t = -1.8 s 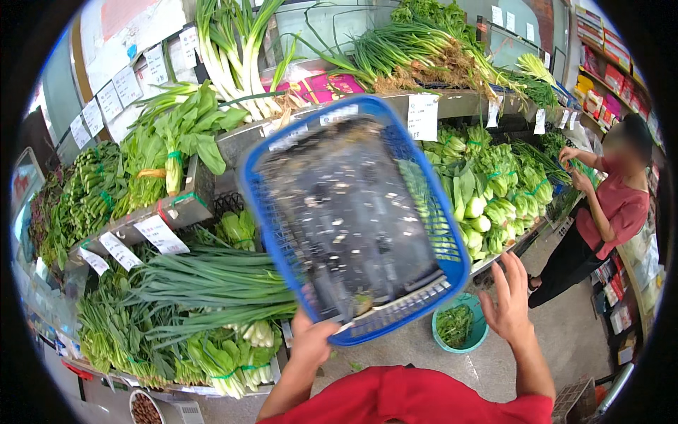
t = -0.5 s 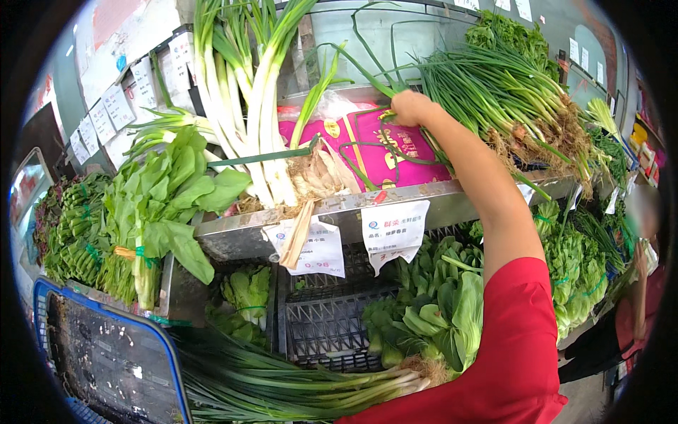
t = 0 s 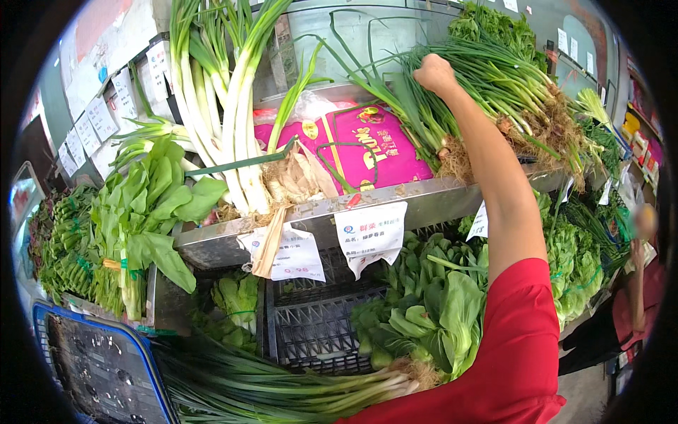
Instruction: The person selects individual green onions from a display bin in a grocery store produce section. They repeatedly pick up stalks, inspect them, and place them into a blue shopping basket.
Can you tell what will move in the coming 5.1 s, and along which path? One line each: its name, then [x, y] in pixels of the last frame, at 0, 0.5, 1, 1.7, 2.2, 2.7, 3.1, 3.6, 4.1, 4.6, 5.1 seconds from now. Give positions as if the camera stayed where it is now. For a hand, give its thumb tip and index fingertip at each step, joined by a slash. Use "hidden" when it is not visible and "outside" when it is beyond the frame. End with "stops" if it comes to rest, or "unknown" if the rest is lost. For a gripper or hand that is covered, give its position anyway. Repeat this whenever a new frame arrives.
blue plastic basket: [101, 369] outside hidden [44, 317] [100, 185] [99, 190] stops
large green onion with roots: [388, 99] [388, 99] [388, 99] [388, 99] [388, 99] [388, 99] [388, 99] [390, 105] [351, 92] [367, 178] [419, 258]
bunch of thin green onions: [493, 90] [471, 91] [471, 91] [471, 91] [471, 91] [471, 91] [471, 91] [475, 92] [462, 93] [454, 93] [454, 93]
right hand: [421, 76]/[423, 75] [404, 121]/[408, 119] [425, 111]/[427, 111] [424, 129]/[424, 129] [422, 134]/[422, 134] [437, 143]/[433, 134] [457, 129]/[449, 128] [455, 142]/[447, 131] [451, 143]/[443, 130] [453, 175]/[446, 158] [428, 358]/[422, 327]

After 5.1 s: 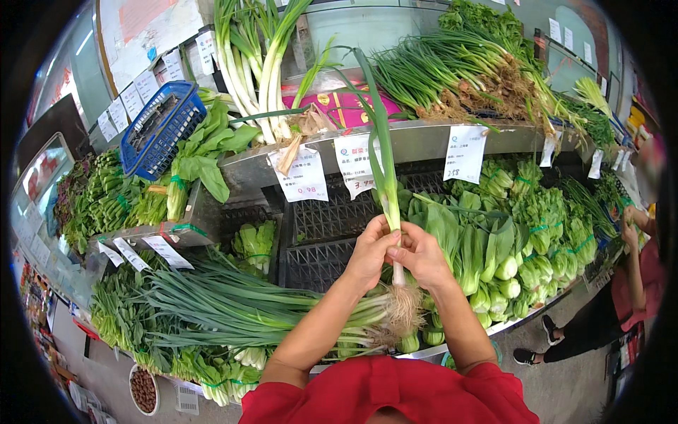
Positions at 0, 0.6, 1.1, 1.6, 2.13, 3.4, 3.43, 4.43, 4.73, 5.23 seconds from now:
large green onion with roots: [387, 175] [422, 217] [415, 255] [350, 288] [247, 335] [302, 302] [304, 302] hidden hidden hidden
loose green onion leaf scraps: [348, 108] [348, 108] [348, 108] [348, 108] [348, 108] [348, 108] [348, 108] [348, 108] [339, 114] [364, 123]
left hand: [397, 231]/[397, 221] [436, 250]/[442, 240] [419, 225]/[423, 218] [280, 234]/[293, 224] [122, 308]/[123, 301] [251, 305]/[248, 282] [256, 307]/[253, 285] [258, 134]/[257, 139] [263, 135]/[263, 144] [267, 136]/[264, 143]
right hand: [389, 249]/[387, 226] [430, 314]/[439, 295] [454, 371]/[457, 356] [482, 373]/[479, 358] [396, 329]/[382, 314] [364, 300]/[367, 294] [364, 301]/[366, 293] [364, 115]/[371, 106] [343, 130]/[358, 116] [346, 115]/[345, 113]

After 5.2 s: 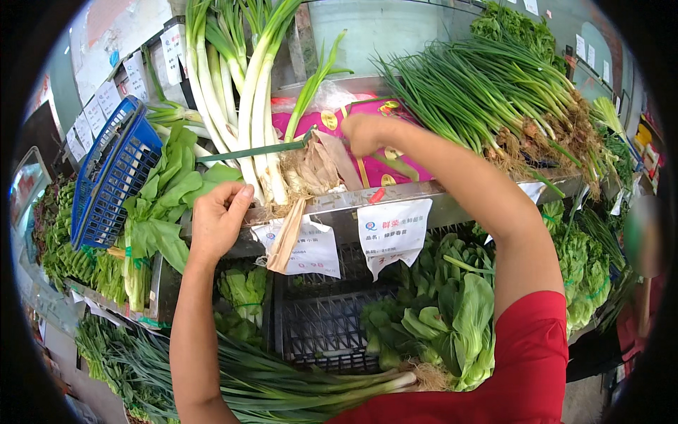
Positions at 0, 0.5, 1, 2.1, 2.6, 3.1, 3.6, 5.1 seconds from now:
loose green onion leaf scraps: [383, 158] [433, 85] [431, 138] [458, 97] [511, 121] [593, 193] [598, 402] hidden
left hand: [248, 189]/[246, 194] [249, 190]/[246, 194] [249, 189]/[247, 194] [252, 188]/[249, 194] [252, 186]/[248, 192] [251, 183]/[247, 190] [237, 170]/[237, 173] [234, 186]/[233, 186]
right hand: [359, 146]/[358, 142] [420, 64]/[424, 66] [450, 140]/[450, 140] [447, 81]/[446, 84] [499, 107]/[506, 108] [584, 199]/[580, 202] [598, 404]/[597, 397] [592, 250]/[591, 238]

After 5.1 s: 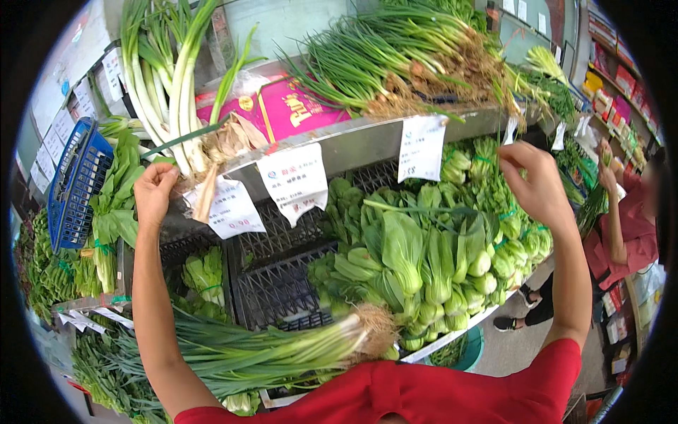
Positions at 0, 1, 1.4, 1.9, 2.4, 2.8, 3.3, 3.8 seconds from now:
bunch of thin green onions: [397, 61] [411, 49] [413, 47] [410, 45] [405, 45] [402, 45] [407, 40] [410, 37]
left hand: [175, 168]/[175, 168] [226, 108]/[227, 98] [327, 97]/[325, 105] [357, 67]/[353, 72] [352, 80]/[350, 84] [355, 87]/[363, 85] [353, 91]/[367, 82] [355, 106]/[373, 96]
right hand: [509, 164]/[506, 154] [370, 71]/[367, 60] [359, 91]/[356, 87] [369, 111]/[370, 91] [394, 94]/[377, 67] [389, 100]/[373, 95] [398, 86]/[386, 79] [397, 84]/[386, 78]

